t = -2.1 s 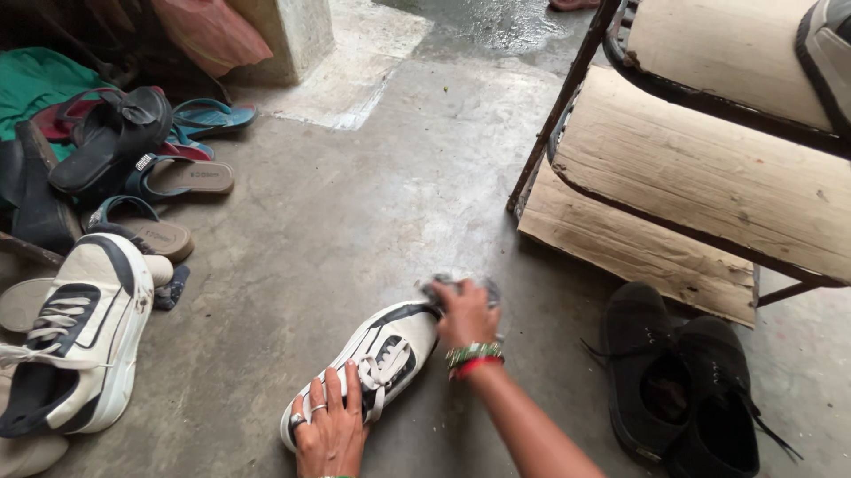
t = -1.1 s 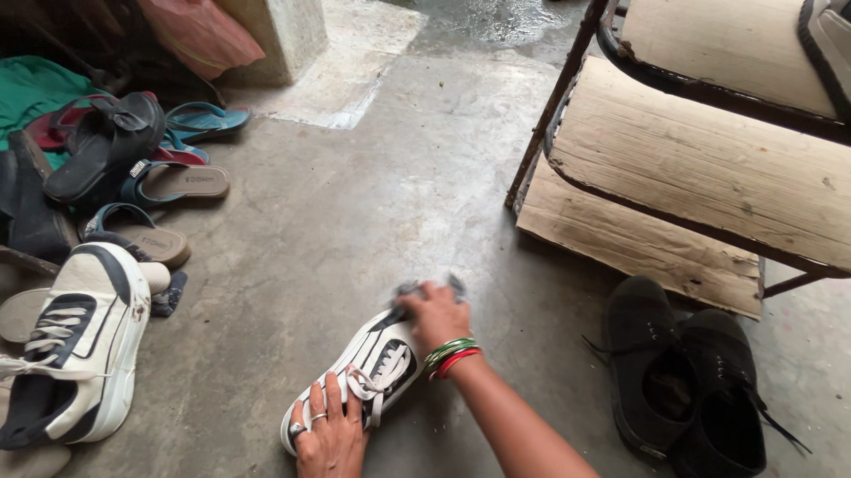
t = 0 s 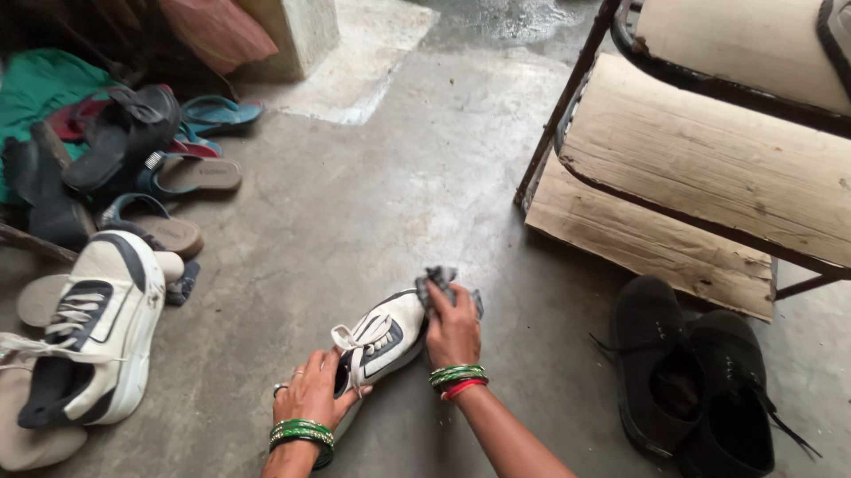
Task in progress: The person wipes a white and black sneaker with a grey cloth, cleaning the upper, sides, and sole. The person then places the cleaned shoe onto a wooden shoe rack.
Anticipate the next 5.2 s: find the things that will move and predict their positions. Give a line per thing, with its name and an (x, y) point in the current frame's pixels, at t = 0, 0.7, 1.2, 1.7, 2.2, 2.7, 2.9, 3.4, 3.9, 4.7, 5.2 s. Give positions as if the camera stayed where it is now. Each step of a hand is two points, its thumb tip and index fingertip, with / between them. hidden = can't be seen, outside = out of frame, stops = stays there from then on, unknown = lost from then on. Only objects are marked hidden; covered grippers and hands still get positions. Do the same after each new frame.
white and black sneaker: (364, 353) (358, 372) (353, 375) (367, 388) (384, 410) (353, 397) (391, 397) (383, 395) (353, 411) (360, 406) (351, 385)
grey cloth: (444, 291) (394, 297) (385, 323) (413, 331) (422, 335) (398, 377) (482, 349) (434, 328) (382, 391) (396, 336) (393, 387)
left hand: (367, 388)/(335, 345) (346, 389)/(340, 383) (350, 395)/(323, 388) (339, 341)/(355, 347) (358, 367)/(375, 375) (315, 339)/(341, 346) (345, 352)/(366, 356) (334, 351)/(356, 355) (309, 358)/(328, 356) (311, 361)/(331, 360) (318, 351)/(334, 354)
right hand: (435, 318)/(425, 286) (400, 338)/(381, 322) (394, 367)/(370, 344) (411, 410)/(384, 379) (410, 353)/(414, 342) (369, 446)/(364, 420) (378, 350)/(398, 348) (370, 369)/(389, 361) (353, 464)/(350, 438) (336, 373)/(357, 354) (349, 468)/(360, 439)

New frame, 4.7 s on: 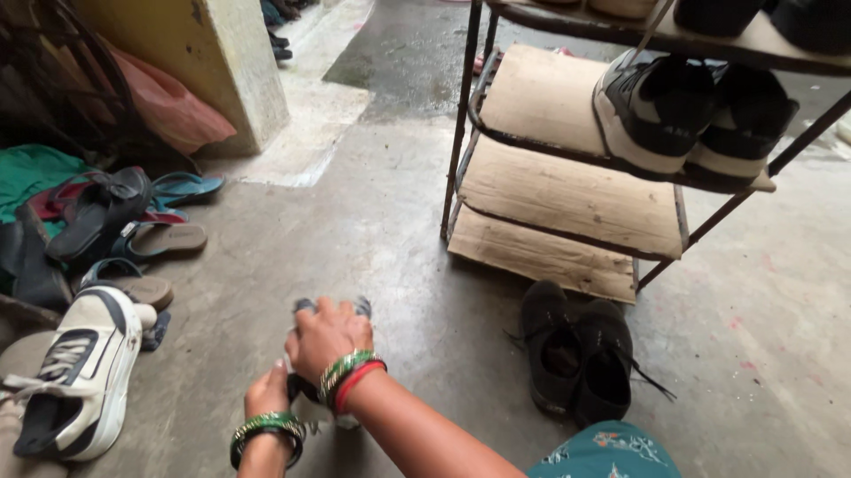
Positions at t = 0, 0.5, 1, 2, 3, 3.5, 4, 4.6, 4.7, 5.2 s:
white and black sneaker: (319, 393) (312, 384) (332, 388) (324, 399) (331, 398) (319, 383) (315, 381) (321, 386) (323, 403) (296, 403)
grey cloth: (332, 311) (326, 328) (360, 328) (336, 308) (341, 308) (332, 335) (320, 347) (327, 309) (317, 308) (299, 339)
left hand: (277, 359)/(294, 360) (283, 358)/(297, 360) (321, 353)/(334, 350) (289, 350)/(304, 350) (296, 355)/(312, 355) (290, 352)/(306, 357) (284, 357)/(300, 358) (299, 337)/(283, 328) (307, 347)/(298, 336) (266, 350)/(259, 330)
right hand: (293, 336)/(307, 325) (301, 376)/(307, 360) (331, 374)/(334, 355) (296, 352)/(312, 340) (310, 342)/(325, 336) (310, 387)/(313, 369) (301, 400)/(308, 380) (314, 317)/(325, 314) (309, 320)/(318, 321) (300, 359)/(301, 348)

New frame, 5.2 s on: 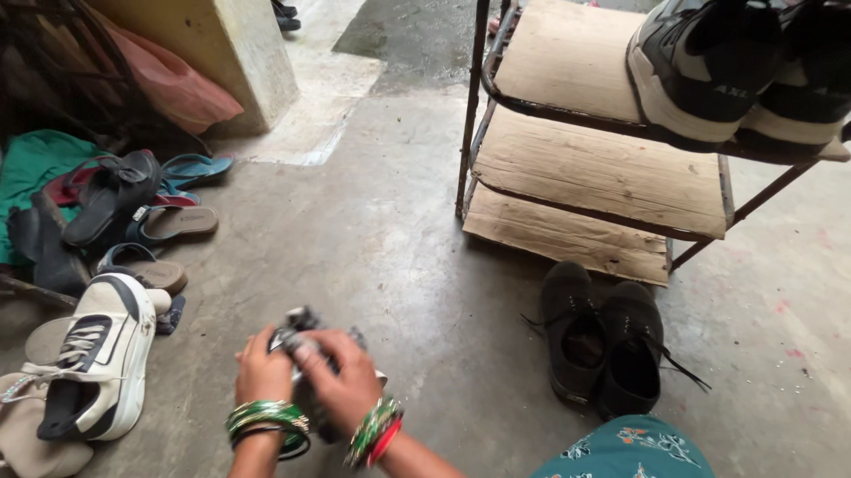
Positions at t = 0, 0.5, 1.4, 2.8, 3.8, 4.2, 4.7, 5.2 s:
white and black sneaker: (308, 396) (299, 375) (337, 363) (340, 359) (354, 380) (360, 386) (356, 383) (351, 380)
grey cloth: (306, 335) (319, 330) (381, 349) (381, 304) (373, 323) (395, 348) (395, 338) (373, 328)
left hand: (277, 342)/(270, 321) (273, 345)/(260, 326) (305, 331)/(301, 307) (319, 315)/(312, 298) (330, 322)/(320, 294) (325, 319)/(331, 316) (325, 322)/(328, 308) (333, 311)/(337, 302)
right hand: (306, 356)/(308, 343) (317, 345)/(310, 330) (378, 352)/(375, 336) (349, 336)/(351, 320) (371, 331)/(368, 330) (385, 343)/(388, 334) (387, 342)/(384, 337) (371, 344)/(365, 336)

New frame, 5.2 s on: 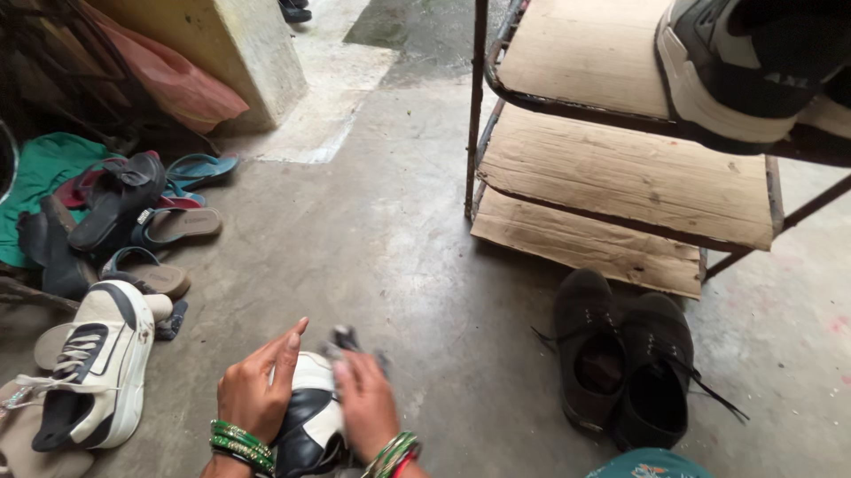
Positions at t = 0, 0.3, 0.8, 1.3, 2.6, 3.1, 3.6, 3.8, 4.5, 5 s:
white and black sneaker: (314, 412) (315, 414) (322, 405) (323, 401) (332, 401) (341, 402) (335, 396) (340, 411) stops
grey cloth: (348, 348) (351, 354) (371, 364) (372, 360) (352, 318) (358, 330) (335, 371) (386, 323) (394, 325) (384, 324)
left hand: (294, 336)/(304, 322) (288, 338)/(299, 325) (272, 332)/(291, 326) (266, 330)/(287, 322) (295, 338)/(308, 336) (291, 319)/(311, 328) (246, 332)/(266, 310) (276, 338)/(276, 315) (285, 331)/(292, 310) (281, 330)/(287, 309)
right hand: (343, 367)/(341, 356) (350, 367)/(347, 365) (369, 364)/(373, 337) (369, 364)/(363, 346) (312, 335)/(321, 321) (322, 364)/(332, 336) (298, 415)/(293, 383) (311, 335)/(322, 337) (316, 326)/(333, 337) (312, 344)/(324, 341)

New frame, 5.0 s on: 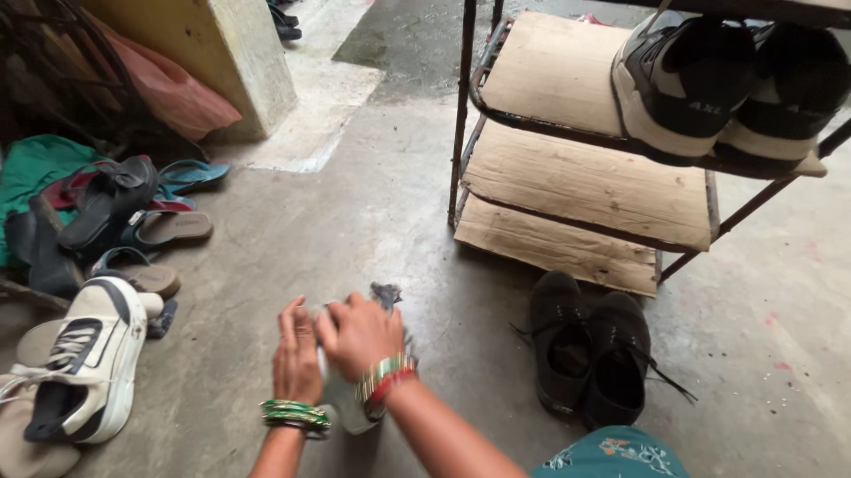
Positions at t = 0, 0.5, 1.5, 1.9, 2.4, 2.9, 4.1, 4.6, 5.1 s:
white and black sneaker: (340, 380) (351, 373) (335, 366) (337, 361) (322, 338) (288, 333) (298, 334) (298, 335) (290, 333)
grey cloth: (386, 305) (369, 321) (362, 309) (356, 294) (331, 277) (311, 305) (340, 311) (340, 304) (307, 285)
left hand: (297, 308)/(297, 294) (308, 294)/(316, 287) (294, 298)/(304, 288) (300, 292)/(307, 299) (333, 333)/(297, 310) (292, 320)/(243, 306) (274, 309)/(231, 295) (285, 308)/(246, 289) (285, 305)/(247, 285)
right hand: (323, 321)/(333, 320) (341, 357)/(345, 325) (330, 328)/(336, 312) (324, 312)/(332, 300) (350, 280)/(344, 278) (312, 330)/(316, 315) (349, 335)/(342, 310) (318, 331)/(312, 309) (309, 322)/(302, 300)

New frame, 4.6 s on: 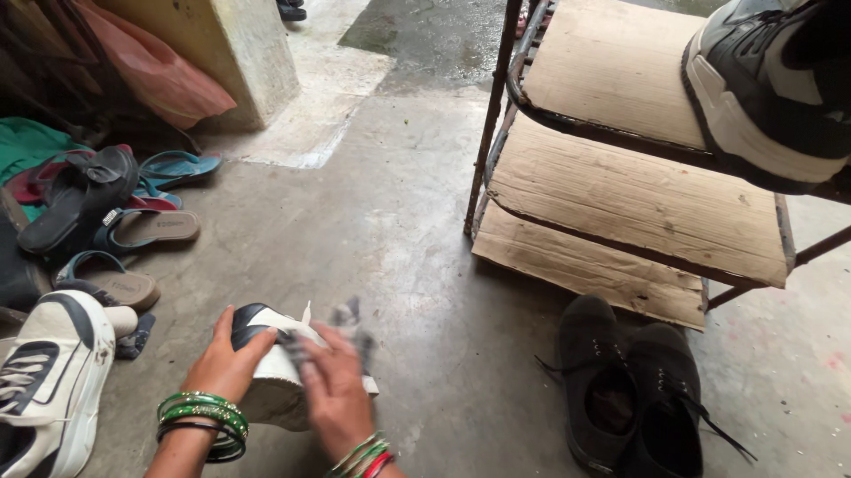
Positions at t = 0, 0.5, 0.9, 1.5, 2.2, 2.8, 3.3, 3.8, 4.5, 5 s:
grey cloth: (338, 336) (296, 313) (351, 375) (341, 376) (350, 344) (340, 335) (340, 332) (354, 339) (359, 343) (352, 345)
left hand: (270, 334)/(224, 306) (270, 330)/(225, 301) (257, 335)/(210, 311) (252, 339)/(205, 317) (266, 338)/(214, 310) (272, 343)/(209, 312) (272, 339)/(208, 308) (274, 340)/(213, 309) (266, 356)/(214, 311) (257, 369)/(210, 318)
right hand: (309, 371)/(302, 342) (297, 362)/(290, 333) (350, 350)/(349, 340) (341, 345)/(336, 333) (347, 367)/(339, 345) (328, 360)/(326, 338) (337, 348)/(336, 331) (358, 344)/(355, 331) (357, 365)/(356, 343) (361, 350)/(361, 343)

